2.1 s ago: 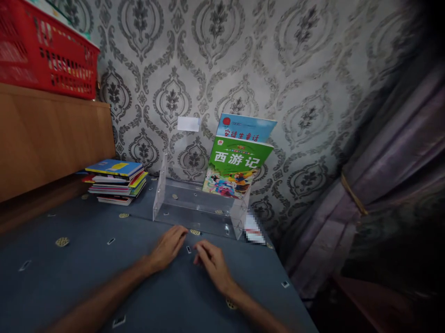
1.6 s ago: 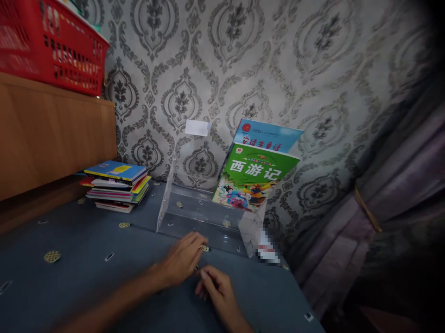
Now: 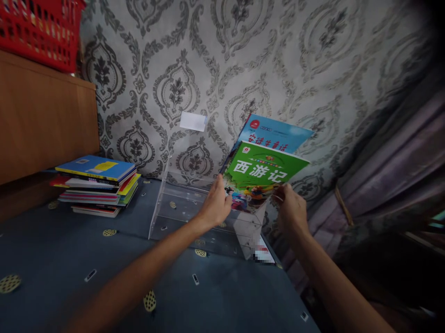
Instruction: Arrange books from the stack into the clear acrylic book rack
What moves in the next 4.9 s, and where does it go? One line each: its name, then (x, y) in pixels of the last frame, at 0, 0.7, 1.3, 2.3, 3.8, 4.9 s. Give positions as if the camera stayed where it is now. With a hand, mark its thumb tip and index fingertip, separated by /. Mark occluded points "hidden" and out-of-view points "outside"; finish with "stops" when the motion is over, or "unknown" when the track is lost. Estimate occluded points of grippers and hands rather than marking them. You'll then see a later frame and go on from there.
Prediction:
left hand: (229, 196)/(223, 174) (233, 197)/(223, 174) (230, 196)/(221, 175) (233, 187)/(230, 168) (238, 154)/(230, 159) (122, 180)/(114, 172)
right hand: (284, 182)/(274, 188) (282, 182)/(272, 192) (283, 183)/(269, 191) (294, 174)/(278, 181) (331, 168)/(297, 173) (195, 305)/(189, 313)

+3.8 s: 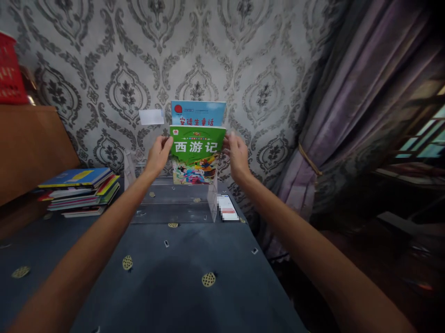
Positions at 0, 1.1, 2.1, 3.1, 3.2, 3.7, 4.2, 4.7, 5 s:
blue book with yellow heart: (75, 178) (75, 178) (74, 180) (75, 178) (76, 178) (71, 182) (73, 182) (66, 185) (61, 191)
left hand: (170, 139)/(170, 144) (97, 184)/(90, 179) (69, 193)/(79, 187) (90, 184)/(85, 184) (89, 183)/(84, 183) (83, 194)/(79, 190) (71, 194)/(79, 183) (83, 209)/(72, 189) (72, 209)/(63, 192)
right hand: (232, 132)/(222, 142) (157, 256)/(157, 264) (156, 257)/(157, 264) stops

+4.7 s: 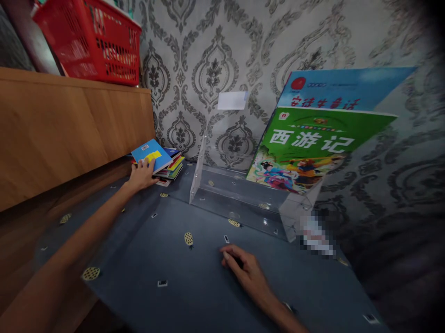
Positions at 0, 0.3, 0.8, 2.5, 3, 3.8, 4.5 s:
blue book with yellow heart: (152, 155) (148, 159) (131, 160) (233, 285) (250, 296) (247, 291) (249, 283)
left hand: (159, 178)/(154, 160) (153, 176)/(149, 160) (139, 175)/(137, 163) unknown
right hand: (223, 251)/(218, 257) (222, 252)/(218, 257) (222, 252)/(218, 257) (252, 278)/(246, 266) (239, 283)/(232, 272) (259, 260)/(254, 243) (263, 259)/(256, 243)

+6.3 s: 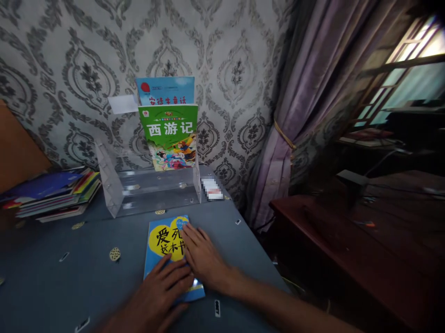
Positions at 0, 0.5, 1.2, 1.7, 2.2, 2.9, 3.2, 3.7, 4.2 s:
blue book with yellow heart: (172, 256) (171, 257) (171, 257) (170, 255) (165, 256) (161, 254) (162, 255) (156, 261) (150, 257)
left hand: (184, 301)/(197, 280) (182, 298)/(187, 270) (184, 298)/(185, 277) (182, 299)/(187, 277) (168, 305)/(172, 281) (167, 295)/(172, 276) (172, 301)/(171, 276) (137, 303)/(146, 282) (184, 254)/(178, 252)
right hand: (182, 248)/(176, 232) (188, 308)/(179, 269) (184, 306)/(182, 278) (188, 284)/(183, 277) (184, 229)/(178, 222) (185, 226)/(179, 219) (185, 226)/(178, 221) (189, 222)/(181, 223) (190, 223)/(182, 225)

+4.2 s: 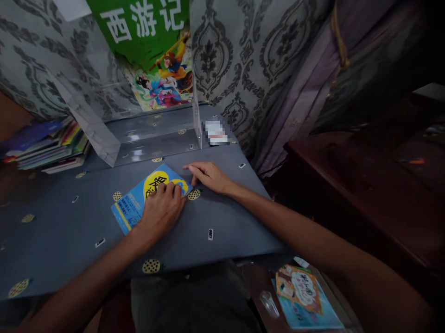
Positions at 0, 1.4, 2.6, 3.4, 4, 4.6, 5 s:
blue book with yellow heart: (149, 199) (149, 199) (146, 192) (149, 195) (152, 196) (156, 187) (148, 171)
left hand: (183, 196)/(177, 194) (139, 200)/(141, 189) (150, 220)/(155, 207) (141, 191)/(141, 178) (135, 176)/(135, 173) (136, 163)/(136, 162) (121, 159)/(130, 158)
right hand: (188, 168)/(180, 171) (180, 186)/(174, 184) (165, 196)/(156, 201) (160, 197)/(157, 185) (162, 187)/(162, 170) (163, 166)/(164, 161) (163, 171)/(166, 169)

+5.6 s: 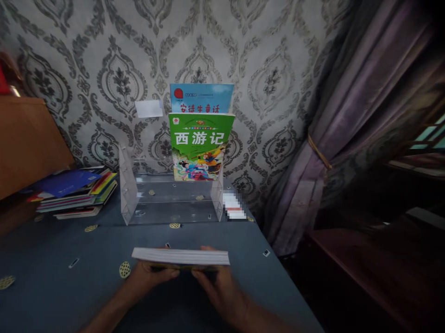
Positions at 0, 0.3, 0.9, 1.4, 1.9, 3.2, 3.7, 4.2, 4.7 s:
blue book with yellow heart: (181, 260) (182, 257) (186, 259) (188, 252) (185, 246) (194, 160) (193, 196) (193, 223) (191, 217)
left hand: (178, 269)/(175, 255) (177, 267)/(176, 257) (177, 268)/(174, 258) (178, 260)/(178, 244) (169, 258)/(167, 251) (179, 179)/(174, 171) (176, 198)/(178, 191) (178, 222)/(173, 224) (178, 213)/(171, 215)
right hand: (197, 272)/(198, 248) (197, 269)/(197, 244) (197, 270)/(194, 250) (199, 267)/(194, 250) (202, 256)/(200, 241) (211, 176)/(213, 169) (211, 195)/(206, 189) (211, 218)/(211, 218) (207, 205)/(208, 206)

